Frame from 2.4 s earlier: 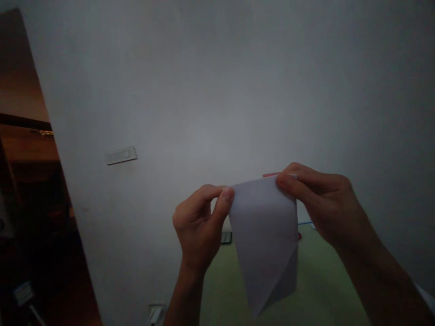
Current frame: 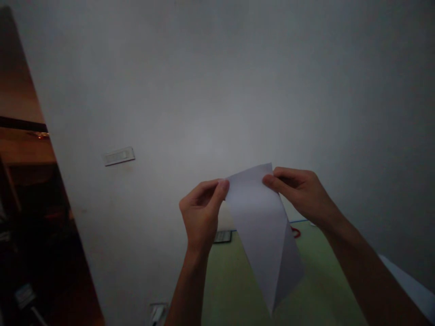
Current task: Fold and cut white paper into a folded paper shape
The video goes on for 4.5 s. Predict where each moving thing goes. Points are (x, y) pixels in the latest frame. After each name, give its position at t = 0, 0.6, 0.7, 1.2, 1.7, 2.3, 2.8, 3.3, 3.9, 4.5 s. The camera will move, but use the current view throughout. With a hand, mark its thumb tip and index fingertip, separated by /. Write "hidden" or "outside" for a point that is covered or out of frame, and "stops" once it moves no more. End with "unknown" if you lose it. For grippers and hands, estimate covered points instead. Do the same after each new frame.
folded white paper: (265, 228) (254, 229) (255, 222) (257, 224) (257, 195) (258, 200) (258, 179) (248, 186) (249, 197) (257, 203)
left hand: (227, 183)/(225, 184) (221, 179)/(219, 182) (219, 180)/(217, 181) (217, 178)/(217, 177) (242, 194)/(239, 199) (241, 192)/(239, 184) (233, 192)/(234, 186) (233, 186)/(231, 191) (233, 185)/(231, 190) (239, 188)/(237, 193)
right hand: (262, 179)/(265, 190) (259, 188)/(259, 190) (254, 198)/(255, 191) (260, 196)/(267, 199) (266, 179)/(269, 179) (266, 185)/(262, 168) (265, 186)/(261, 183) (265, 186)/(265, 183) (262, 185)/(257, 180) (267, 174)/(266, 182)

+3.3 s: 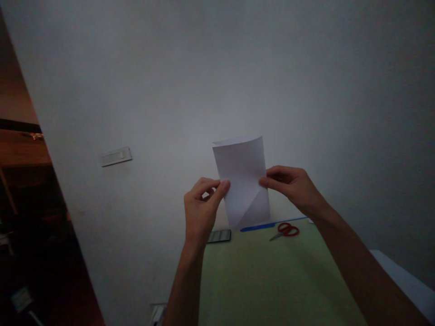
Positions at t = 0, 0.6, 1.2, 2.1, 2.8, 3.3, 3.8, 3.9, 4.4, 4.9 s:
folded white paper: (243, 183) (245, 194) (253, 199) (249, 201) (247, 204) (255, 216) (263, 211) (264, 212) (261, 216) (221, 192)
left hand: (229, 183)/(227, 188) (229, 182)/(227, 187) (235, 185)/(233, 190) (229, 181)/(227, 184) (226, 183)/(225, 182) (226, 180)/(227, 183) (234, 182)/(234, 183) (234, 181)/(233, 183) (229, 179)/(228, 183) (196, 178)/(192, 175)
right hand: (260, 182)/(261, 180) (257, 181)/(253, 177) (262, 171)/(261, 179) (259, 179)/(256, 171) (257, 180)/(259, 174) (265, 165)/(266, 179) (271, 163)/(281, 184) (271, 163)/(283, 184) (277, 160)/(269, 175) (224, 235)/(222, 183)

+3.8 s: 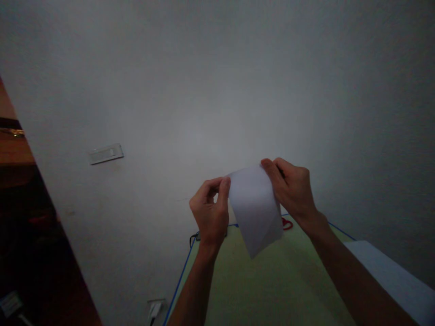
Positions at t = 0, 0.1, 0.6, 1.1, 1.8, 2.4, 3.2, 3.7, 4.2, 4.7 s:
folded white paper: (256, 208) (256, 209) (254, 213) (215, 190) (228, 187) (252, 210) (263, 230) (278, 196) (274, 186) (260, 204)
left hand: (228, 180)/(228, 181) (227, 180)/(227, 181) (222, 178)/(222, 181) (190, 177)/(186, 174) (206, 173)/(208, 181) (232, 179)/(231, 183) (254, 200)/(256, 205) (245, 209)/(247, 215) (238, 190)/(236, 178) (245, 196)/(246, 199)
right hand: (263, 161)/(273, 182) (263, 161)/(274, 182) (269, 159)/(262, 173) (218, 232)/(215, 182) (243, 192)/(242, 186) (249, 175)/(250, 160) (260, 186)/(260, 190) (293, 160)/(292, 161) (294, 157)/(293, 159) (273, 177)/(268, 172)

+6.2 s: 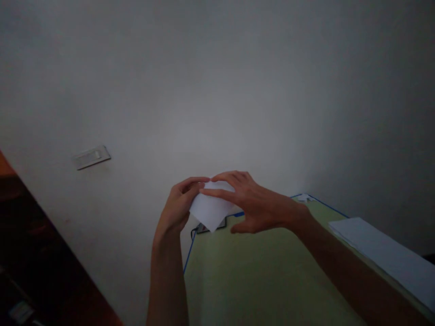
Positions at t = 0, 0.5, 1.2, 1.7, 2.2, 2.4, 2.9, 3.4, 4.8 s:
folded white paper: (213, 205) (229, 192) (232, 193) (230, 198) (232, 201) (232, 202) (230, 203) (233, 208) (219, 186)
left hand: (207, 185)/(209, 181) (206, 179)/(203, 179) (210, 179)/(206, 185) (205, 178)/(203, 191) (204, 177)/(201, 193) (203, 177)/(200, 193) (203, 175)/(203, 186) (201, 170)/(204, 177) (195, 168)/(197, 185)
right hand: (230, 223)/(206, 192) (229, 182)/(235, 184) (235, 167)/(237, 173) (235, 169)/(237, 173) (235, 167)/(236, 173) (235, 166)/(236, 172) (235, 166)/(235, 171) (235, 165)/(235, 171) (228, 176)/(227, 165)

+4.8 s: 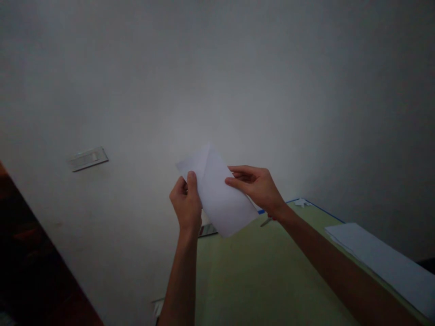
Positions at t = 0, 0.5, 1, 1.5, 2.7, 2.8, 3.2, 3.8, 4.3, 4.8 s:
folded white paper: (217, 190) (214, 189) (216, 189) (216, 190) (218, 195) (217, 195) (219, 199) (214, 203) (216, 193) (216, 184)
left hand: (194, 172)/(195, 190) (193, 171)/(189, 194) (206, 175)/(207, 179) (202, 173)/(206, 182) (191, 175)/(194, 185) (192, 175)/(195, 185) (190, 176)/(194, 184) (182, 176)/(182, 180) (187, 173)/(192, 181) (201, 175)/(199, 180)
right hand: (225, 181)/(225, 170) (224, 180)/(224, 172) (225, 179)/(230, 176) (225, 179)/(229, 179) (224, 183)/(229, 184) (224, 184)/(228, 184) (225, 186)/(228, 188) (221, 191)/(224, 194) (226, 182)/(229, 183) (227, 175)/(230, 177)

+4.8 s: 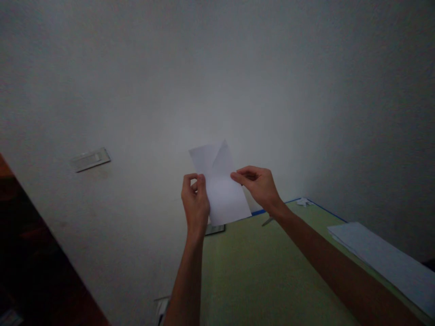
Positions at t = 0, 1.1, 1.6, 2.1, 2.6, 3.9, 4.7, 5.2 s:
folded white paper: (220, 184) (240, 222) (251, 243) (263, 282) (264, 282) (262, 283) (282, 244) (272, 250)
right hand: (230, 175)/(233, 177) (247, 214)/(250, 216) (259, 211)/(260, 202) (255, 245)/(255, 246) (256, 242)/(259, 243) (252, 237)/(253, 239) (276, 209)/(279, 212) (269, 215)/(271, 217)

